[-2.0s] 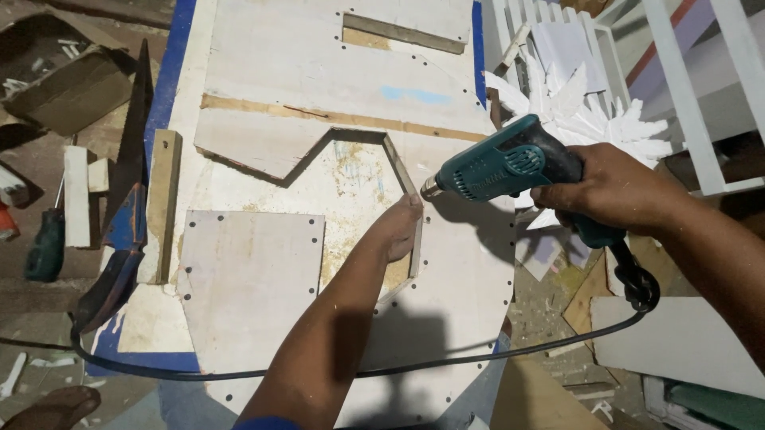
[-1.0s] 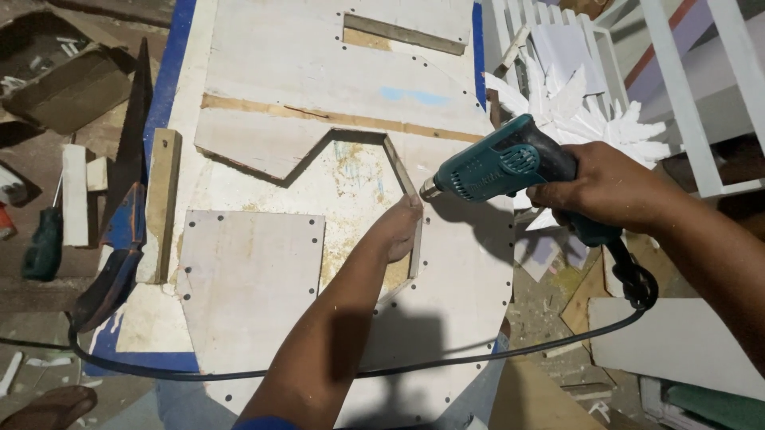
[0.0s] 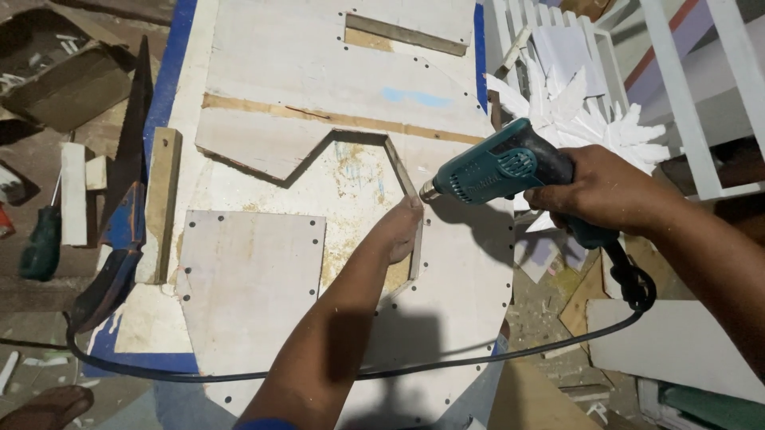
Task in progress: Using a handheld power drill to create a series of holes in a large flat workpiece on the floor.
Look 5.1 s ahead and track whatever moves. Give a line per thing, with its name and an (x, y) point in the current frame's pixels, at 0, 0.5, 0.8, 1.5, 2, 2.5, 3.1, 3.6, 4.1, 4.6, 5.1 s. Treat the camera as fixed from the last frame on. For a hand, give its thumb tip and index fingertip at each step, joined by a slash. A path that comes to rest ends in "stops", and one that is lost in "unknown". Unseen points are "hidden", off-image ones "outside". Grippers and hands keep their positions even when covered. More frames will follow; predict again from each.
teal corded power drill: (512, 167) (513, 170) (513, 169) (510, 209) (495, 234) stops
left hand: (417, 197)/(425, 197) (419, 196)/(426, 196) (421, 198)/(432, 197) (433, 193)/(431, 192) (424, 201)/(427, 197) (420, 190)/(421, 192) (435, 195)/(421, 197) (431, 190)/(411, 194) (419, 177)/(410, 194) (414, 227)/(405, 217) (401, 206)/(398, 203)
right hand: (531, 198)/(538, 199) (531, 201)/(536, 201) (534, 204)/(539, 205) (516, 238)/(504, 231) (488, 269)/(481, 262) (485, 274)/(465, 296) (481, 281)/(468, 298) (528, 316)/(526, 313) (506, 302)/(516, 299) (445, 381)/(457, 356) (452, 371)/(449, 354)

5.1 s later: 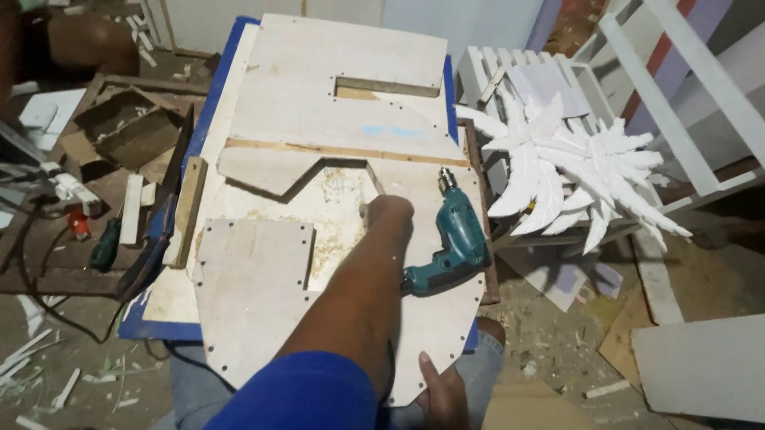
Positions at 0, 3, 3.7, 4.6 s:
left hand: (382, 217)/(383, 218) (190, 127)/(197, 124) (352, 201)/(350, 186) (385, 223)/(388, 220)
right hand: (424, 354)/(427, 345) (451, 313)/(454, 315) (408, 204)/(406, 198) (397, 210)/(398, 212)

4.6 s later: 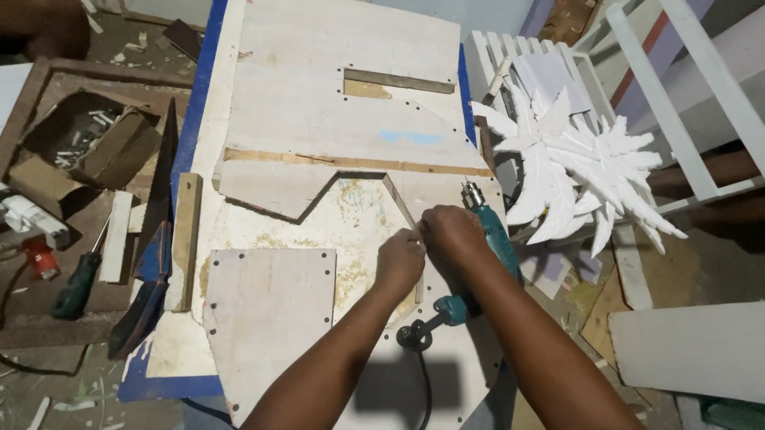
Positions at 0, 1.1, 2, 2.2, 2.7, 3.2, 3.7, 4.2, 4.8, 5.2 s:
left hand: (414, 244)/(413, 236) (384, 210)/(381, 193) (404, 237)/(398, 222) (405, 237)/(398, 222) (390, 223)/(387, 208) (393, 218)/(391, 210) (383, 215)/(388, 206) (394, 190)/(382, 171) (387, 211)/(378, 176) (397, 197)/(356, 172)
right hand: (425, 228)/(425, 229) (422, 219)/(428, 225) (421, 209)/(428, 231) (422, 217)/(426, 225) (535, 312)/(533, 316) (477, 367)/(453, 354) (490, 370)/(488, 399) (507, 368)/(506, 388) (513, 366)/(514, 384) (513, 365)/(513, 384)

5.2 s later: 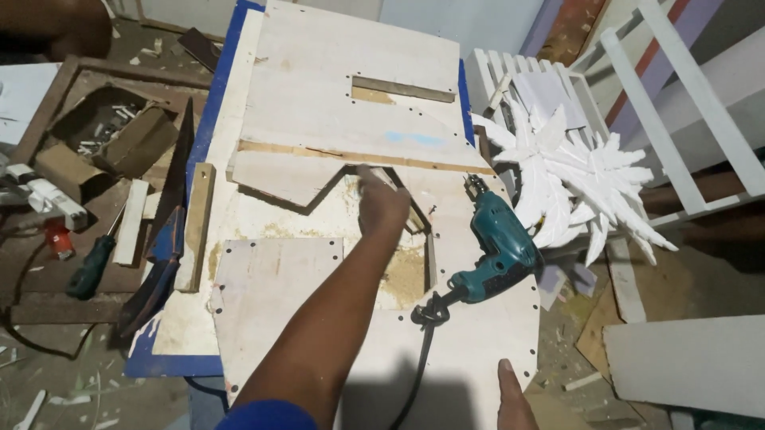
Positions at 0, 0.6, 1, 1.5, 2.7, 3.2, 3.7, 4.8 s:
left hand: (400, 194)/(361, 169) (388, 195)/(381, 195) (398, 206)/(392, 197) (412, 209)/(414, 224) (418, 215)/(434, 219) (421, 220)/(427, 217) (417, 216)/(425, 219) (428, 225)/(419, 218)
right hand: (506, 356)/(506, 378) (504, 356)/(507, 368) (505, 359)/(507, 378) (500, 360)/(497, 373) (486, 365)/(489, 398) (479, 368)/(477, 424) (469, 382)/outside (430, 216)/(426, 211)

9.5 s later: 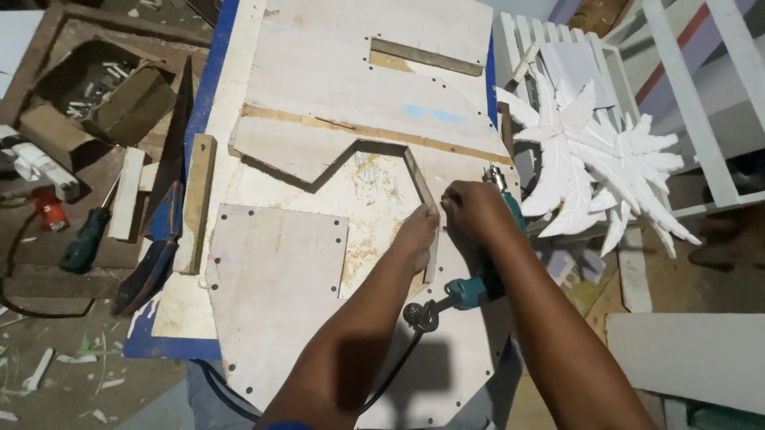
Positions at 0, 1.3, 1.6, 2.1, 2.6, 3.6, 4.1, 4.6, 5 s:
left hand: (435, 206)/(430, 203) (439, 207)/(431, 204) (437, 204)/(430, 205) (438, 207)/(438, 206) (439, 204)/(446, 212) (437, 208)/(434, 208) (437, 206)/(437, 203) (439, 211)/(434, 207) (436, 208)/(429, 210)

